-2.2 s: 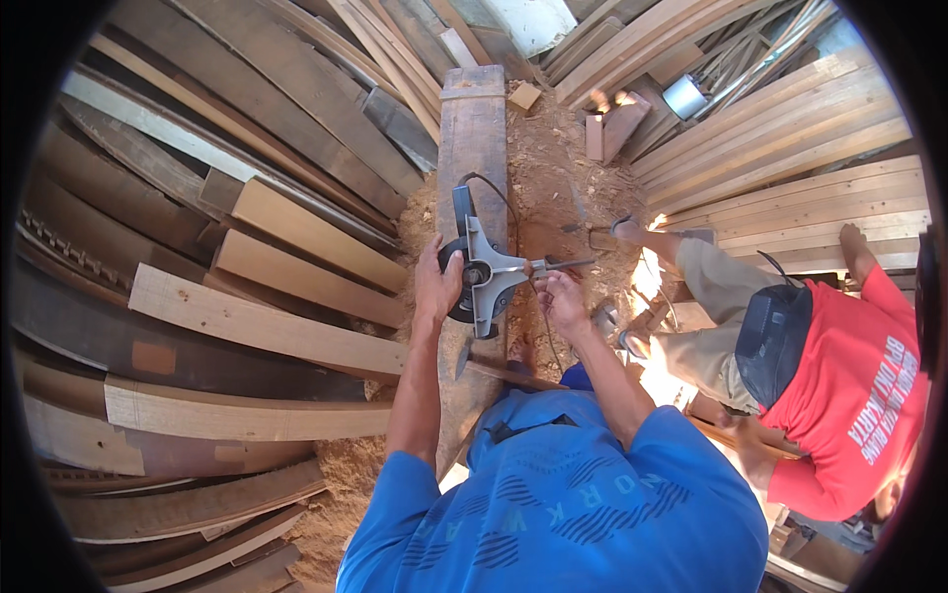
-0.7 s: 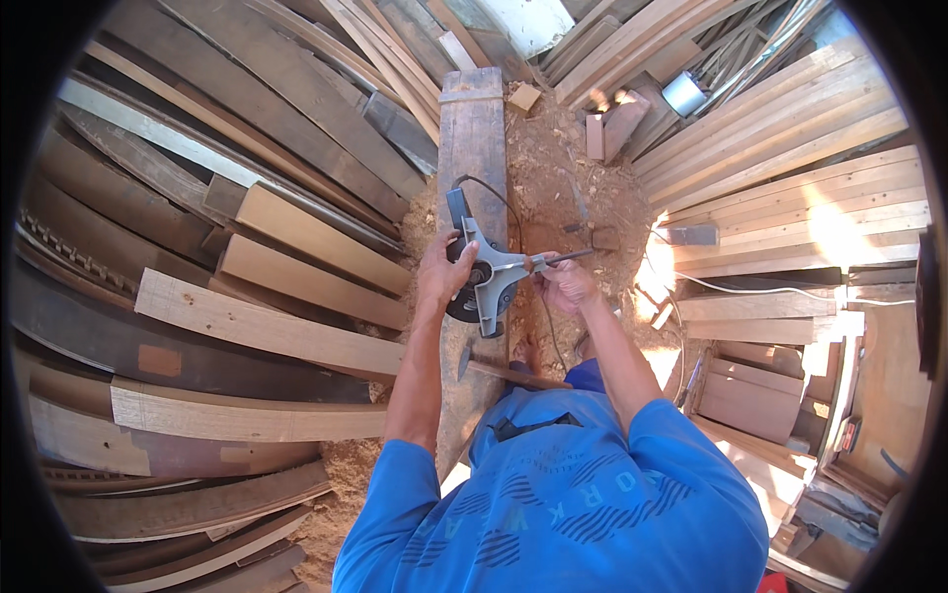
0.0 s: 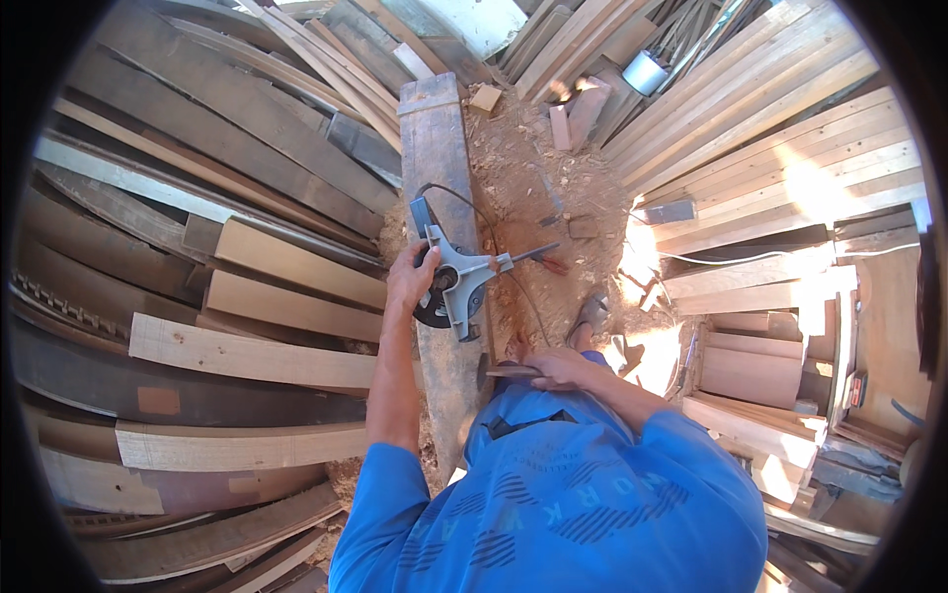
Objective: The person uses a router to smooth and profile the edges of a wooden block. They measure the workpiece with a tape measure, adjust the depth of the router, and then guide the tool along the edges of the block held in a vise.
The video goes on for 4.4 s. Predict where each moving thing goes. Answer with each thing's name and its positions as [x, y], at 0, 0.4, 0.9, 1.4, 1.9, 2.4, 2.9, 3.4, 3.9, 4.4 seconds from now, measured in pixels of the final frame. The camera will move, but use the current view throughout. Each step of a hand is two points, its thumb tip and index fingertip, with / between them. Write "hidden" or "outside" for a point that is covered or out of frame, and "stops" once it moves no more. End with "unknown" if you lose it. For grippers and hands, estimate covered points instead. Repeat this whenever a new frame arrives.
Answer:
wooden-handled hammer: [514, 371] [586, 299] [564, 290] [547, 300] [570, 285] [552, 293] [549, 291] [551, 292] [550, 292] [597, 305]
left hand: [436, 250]/[426, 243] [433, 249]/[426, 245] [431, 250]/[423, 244] [431, 251]/[423, 245] [430, 251]/[423, 244] [430, 253]/[424, 246] [432, 252]/[424, 247] [433, 253]/[426, 247] [432, 251]/[424, 244] [441, 292]/[435, 264]
right hand: [537, 385]/[531, 369] [586, 332]/[595, 316] [560, 289]/[561, 259] [547, 296]/[550, 265] [562, 280]/[568, 250] [551, 283]/[552, 255] [552, 281]/[551, 252] [551, 280]/[549, 251] [552, 280]/[548, 251] [597, 319]/[592, 298]

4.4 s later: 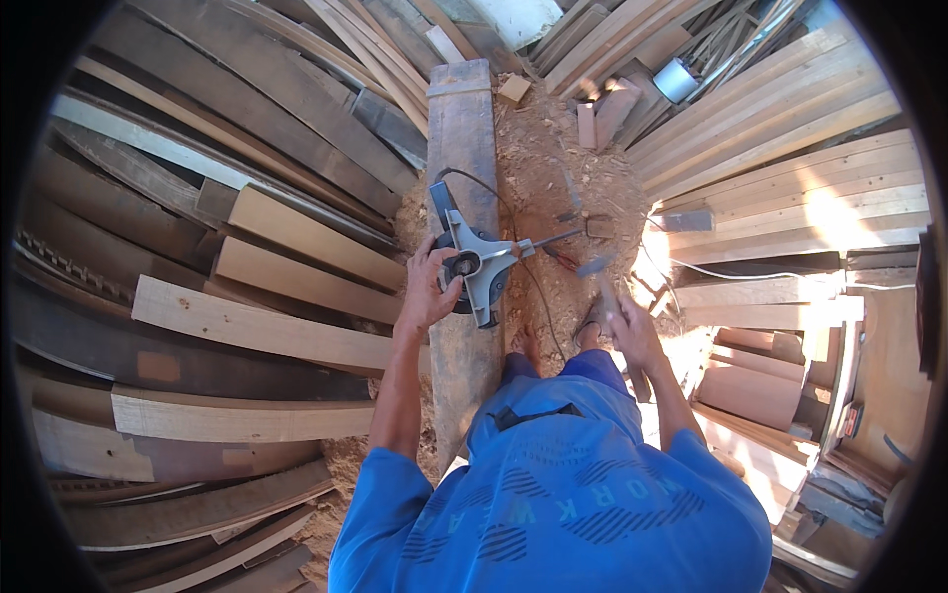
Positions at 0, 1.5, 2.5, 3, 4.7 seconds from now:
electric router with metal edge guide: [476, 264] [474, 263] [541, 264] [564, 299] [500, 406]
wooden-handled hammer: [612, 305] [503, 360] [503, 360] [503, 360] hidden
pale wooden block: [456, 464] [470, 465] [439, 292] [459, 290] [455, 307]
left hand: [458, 278]/[454, 250] [480, 483]/[446, 471] [438, 300]/[426, 288] [451, 300]/[433, 285] [512, 372]/[509, 360]
right hand: [611, 319]/[606, 298] [518, 260]/[511, 239] [589, 271]/[589, 258] [616, 315]/[615, 300] [577, 450]/[577, 442]

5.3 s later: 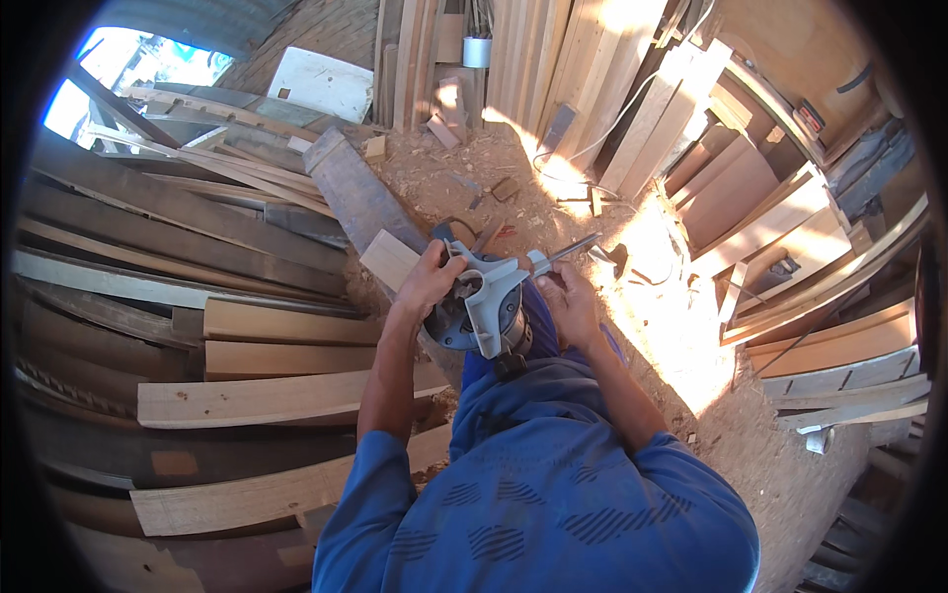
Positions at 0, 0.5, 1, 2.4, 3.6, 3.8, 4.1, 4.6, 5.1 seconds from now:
electric router with metal edge guide: [483, 302] [484, 304] [475, 304] [481, 309] [490, 307] [492, 308] [485, 307] [512, 304] [512, 284]
left hand: [462, 258]/[454, 262] [467, 262]/[457, 264] [460, 261]/[455, 262] [465, 265]/[455, 267] [472, 314]/[475, 287] [407, 272]/[399, 258] [402, 253]/[394, 244] [465, 284]/[454, 270] [475, 308]/[471, 287]
right hand: [539, 280]/[543, 271] [553, 272]/[546, 283] [542, 282]/[536, 282] [552, 284]/[536, 299] [526, 290]/[518, 273] [535, 295]/[528, 276] [527, 293]/[520, 274] [545, 260]/[528, 262] [525, 362]/[520, 374]

